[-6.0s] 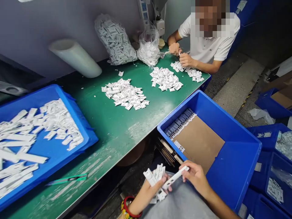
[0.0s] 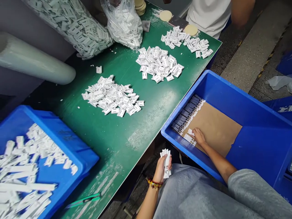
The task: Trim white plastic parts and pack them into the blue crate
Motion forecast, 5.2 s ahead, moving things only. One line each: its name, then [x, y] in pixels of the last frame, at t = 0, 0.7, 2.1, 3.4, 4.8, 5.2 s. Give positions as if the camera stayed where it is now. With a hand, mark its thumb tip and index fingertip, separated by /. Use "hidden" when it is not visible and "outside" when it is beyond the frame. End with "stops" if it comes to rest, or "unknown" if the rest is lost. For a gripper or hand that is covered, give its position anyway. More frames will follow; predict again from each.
bunch of white plastic parts: [166, 162] [167, 163] [170, 166] [170, 165] [170, 167] [169, 168]
white slotted plastic strip: hidden hidden hidden [206, 135] [192, 133] [192, 133]
left hand: [168, 154]/[171, 157] [169, 155]/[172, 158] [173, 159]/[175, 159] [177, 161]/[180, 159] [173, 161]/[175, 158] [172, 162]/[175, 159]
right hand: [192, 134]/[192, 133] [191, 138]/[191, 138] [194, 125]/[191, 126] [205, 125]/[204, 123] [194, 136]/[194, 136] [192, 141]/[191, 140]

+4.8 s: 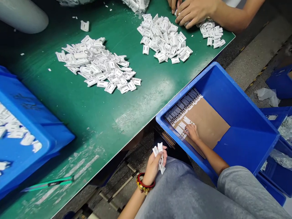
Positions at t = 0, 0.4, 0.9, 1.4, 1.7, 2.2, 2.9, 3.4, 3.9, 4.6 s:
bunch of white plastic parts: [159, 156] [159, 157] [160, 156] [158, 157] [157, 156] [155, 155] [157, 155] [159, 154] [160, 153] [166, 153]
left hand: [164, 151]/[166, 148] [163, 152]/[165, 149] [163, 151]/[166, 148] [162, 152]/[165, 148] [160, 151]/[163, 148] [159, 151]/[162, 147] [161, 150]/[164, 147] [163, 149]/[165, 146] [164, 148]/[166, 143] [170, 150]/[171, 148]
right hand: [185, 130]/[186, 130] [182, 135]/[181, 134] [185, 129]/[185, 128] [187, 123]/[187, 123] [186, 122]/[186, 122] [184, 128]/[183, 127] [180, 134]/[180, 132] [181, 131]/[180, 129] [186, 126]/[185, 125] [180, 135]/[177, 130]

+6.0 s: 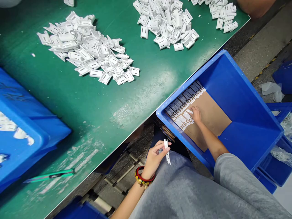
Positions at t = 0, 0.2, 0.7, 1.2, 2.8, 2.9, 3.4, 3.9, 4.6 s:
white slotted plastic strip: [167, 151] [167, 151] [200, 122] [192, 110] hidden hidden hidden hidden hidden
left hand: [170, 148]/[172, 145] [172, 147]/[172, 146] [171, 148]/[172, 141] [138, 137]/[133, 123] outside outside unknown
right hand: [190, 111]/[190, 110] [187, 114]/[187, 117] [207, 115]/[201, 114] [191, 110]/[189, 108] [86, 174]/[98, 161] outside/[1, 202] outside outside outside

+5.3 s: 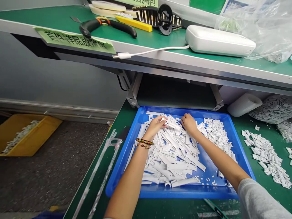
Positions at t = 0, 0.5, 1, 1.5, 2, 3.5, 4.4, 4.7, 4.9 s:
white slotted plastic strip: [172, 123] [184, 130] [183, 129] [183, 132] [187, 135] [186, 135] hidden hidden hidden
small stack of white plastic strips: hidden [190, 124] [199, 132] [191, 133] [194, 136] [195, 137] [245, 164] [229, 160] [217, 158]
white slotted plastic strip: hidden hidden hidden hidden hidden hidden hidden [199, 142] [201, 151]
left hand: [168, 120]/[168, 121] [188, 135]/[188, 128] [186, 130]/[188, 133] [187, 133]/[186, 139] [187, 134]/[188, 144] [187, 135]/[186, 143] [192, 140]/[197, 140] [197, 143]/[199, 140] [203, 156]/[206, 150]
right hand: [182, 120]/[181, 121] [185, 124]/[185, 120] [197, 133]/[194, 133] [190, 136]/[188, 139] [192, 137]/[191, 143] [193, 137]/[192, 143] [240, 156]/[236, 167] [224, 153]/[218, 156] [208, 155]/[203, 154]

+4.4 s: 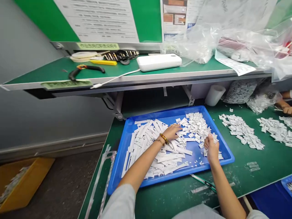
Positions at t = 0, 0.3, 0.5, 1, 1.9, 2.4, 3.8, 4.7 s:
small stack of white plastic strips: [214, 139] [203, 139] [192, 140] [187, 159] [246, 161] [231, 173] hidden [224, 168]
white slotted plastic strip: hidden [182, 134] [179, 138] [178, 142] hidden hidden hidden hidden
white slotted plastic strip: hidden hidden hidden hidden hidden hidden [176, 118] [174, 149]
white slotted plastic strip: hidden hidden hidden hidden hidden hidden [192, 122] [187, 141]
left hand: [177, 134]/[181, 133] [179, 135]/[181, 132] [181, 142]/[183, 137] [175, 140]/[179, 133] [172, 139]/[176, 134] [181, 124]/[181, 121] [176, 120]/[179, 120] [177, 144]/[181, 144]
right hand: [209, 134]/[210, 144] [197, 135]/[196, 139] [184, 140]/[183, 141] [184, 152]/[181, 147] [238, 159]/[235, 157] [225, 163]/[234, 159] [191, 122]/[188, 124] [186, 143]/[184, 146]

